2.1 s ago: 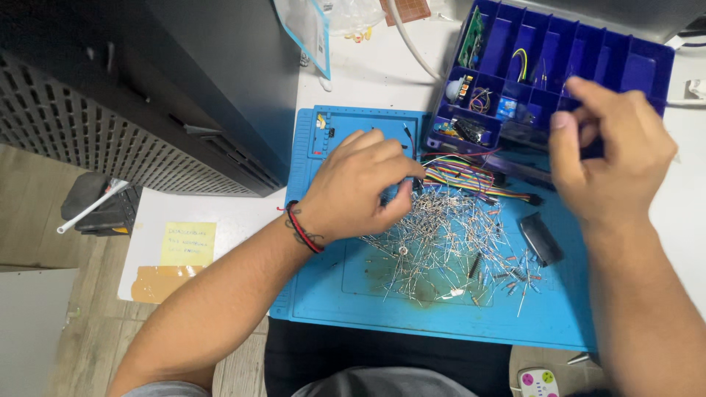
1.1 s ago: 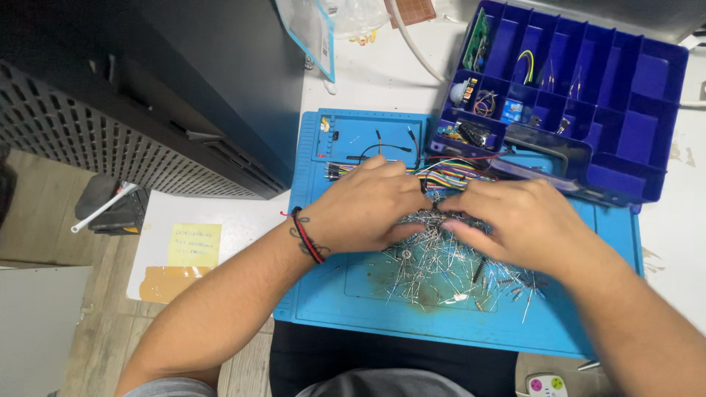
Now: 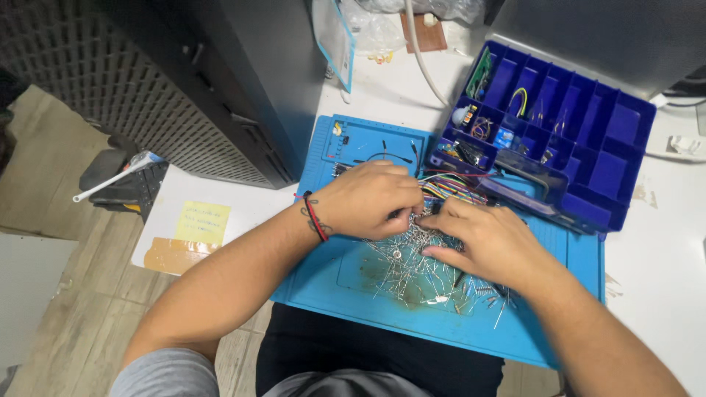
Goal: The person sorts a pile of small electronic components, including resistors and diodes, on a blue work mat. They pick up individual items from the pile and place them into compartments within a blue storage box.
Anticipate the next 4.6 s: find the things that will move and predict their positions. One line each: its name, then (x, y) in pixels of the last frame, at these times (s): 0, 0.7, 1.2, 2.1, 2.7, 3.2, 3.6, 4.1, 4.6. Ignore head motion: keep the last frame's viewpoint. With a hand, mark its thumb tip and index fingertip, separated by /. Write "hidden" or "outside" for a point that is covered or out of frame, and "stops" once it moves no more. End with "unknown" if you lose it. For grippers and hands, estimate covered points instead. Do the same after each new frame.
small resistor with wire leads: hidden (423, 219) (440, 202) (436, 200) (443, 210) (445, 209) (445, 208) (448, 212) (447, 215)
left hand: (412, 210)/(406, 213) (422, 213)/(420, 210) (436, 201)/(436, 197) (427, 197)/(433, 191) (438, 211)/(437, 208) (439, 209)/(438, 206) (437, 210)/(439, 205) (440, 208)/(442, 206) (441, 212)/(442, 210)
right hand: (427, 251)/(427, 225) (431, 231)/(432, 230) (448, 208)/(440, 201) (446, 208)/(445, 209) (441, 213)/(442, 210) (446, 210)/(450, 210) (448, 210)/(451, 212) (449, 218)/(455, 221) (444, 216)/(450, 219)

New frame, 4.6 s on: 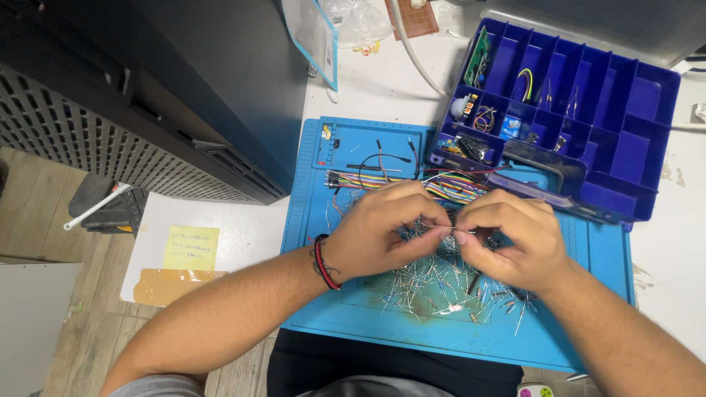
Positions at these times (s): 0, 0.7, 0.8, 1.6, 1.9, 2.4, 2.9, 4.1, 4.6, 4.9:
right hand: (451, 228)/(458, 230) (456, 220)/(464, 226) (455, 222)/(464, 227) (456, 218)/(465, 226) (453, 222)/(462, 230) (451, 221)/(460, 226) (460, 216)/(456, 214) (450, 224)/(460, 223) stops

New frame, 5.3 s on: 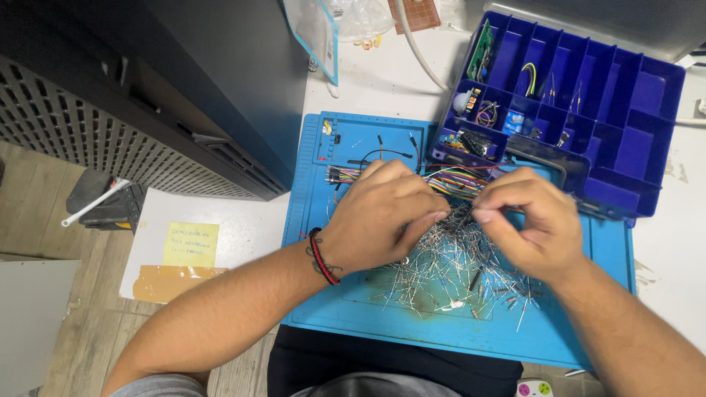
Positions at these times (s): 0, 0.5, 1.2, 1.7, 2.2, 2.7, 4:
left hand: (441, 212)/(445, 211) (444, 215)/(450, 214) (445, 212)/(452, 205) (441, 206)/(449, 192) (437, 202)/(444, 192) (413, 211)/(411, 208) (441, 212)/(437, 209)
right hand: (476, 208)/(478, 206) (459, 209)/(455, 208) (446, 228)/(459, 174) (477, 183)/(520, 135) (578, 109)/(645, 45) (509, 168)/(527, 128) (452, 209)/(449, 208)

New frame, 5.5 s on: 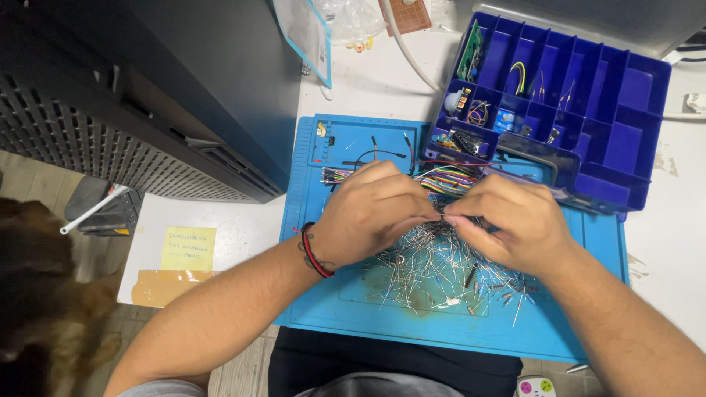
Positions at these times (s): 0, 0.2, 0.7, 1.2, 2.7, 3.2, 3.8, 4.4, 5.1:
small diode with wire leads: (442, 215) (442, 210) (585, 86) hidden hidden hidden hidden hidden hidden
small resistor with thin metal leads: hidden hidden hidden hidden hidden (443, 220) (444, 211) (450, 207) (444, 210)
left hand: (435, 213)/(435, 215) (433, 208)/(432, 210) (436, 210)/(434, 196) (416, 226)/(409, 218) (416, 232)/(407, 228) (436, 220)/(436, 216) (436, 214)/(446, 194) (436, 213)/(442, 205) (437, 213)/(442, 207)
right hand: (449, 215)/(446, 211) (454, 208)/(448, 206) (590, 103)/(596, 94) (507, 157)/(506, 154) (439, 234)/(443, 222) (448, 215)/(449, 213) (448, 214)/(446, 205) (465, 201)/(466, 201) (456, 206)/(452, 206)

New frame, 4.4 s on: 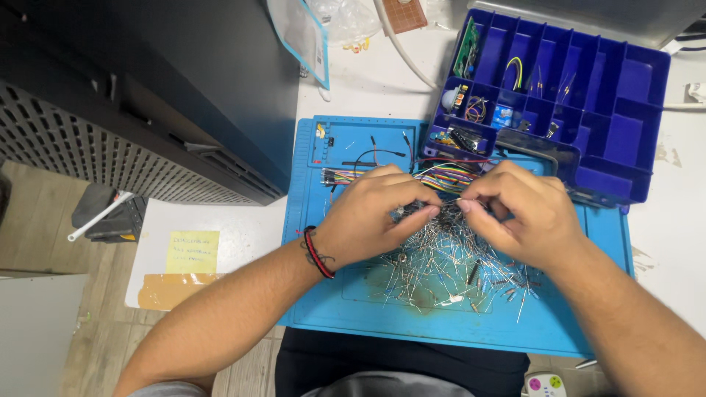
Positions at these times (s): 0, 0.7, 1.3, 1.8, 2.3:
small resistor with thin metal leads: (450, 205) (444, 208) (442, 210) (441, 209) (442, 217)
left hand: (436, 211)/(442, 203) (437, 212)/(442, 205) (436, 214)/(437, 206) (434, 210)/(436, 205) (434, 222)/(433, 220)
right hand: (464, 199)/(466, 198) (455, 204)/(451, 203) (450, 210)/(451, 205) (450, 205)/(452, 204) (460, 206)/(453, 208)

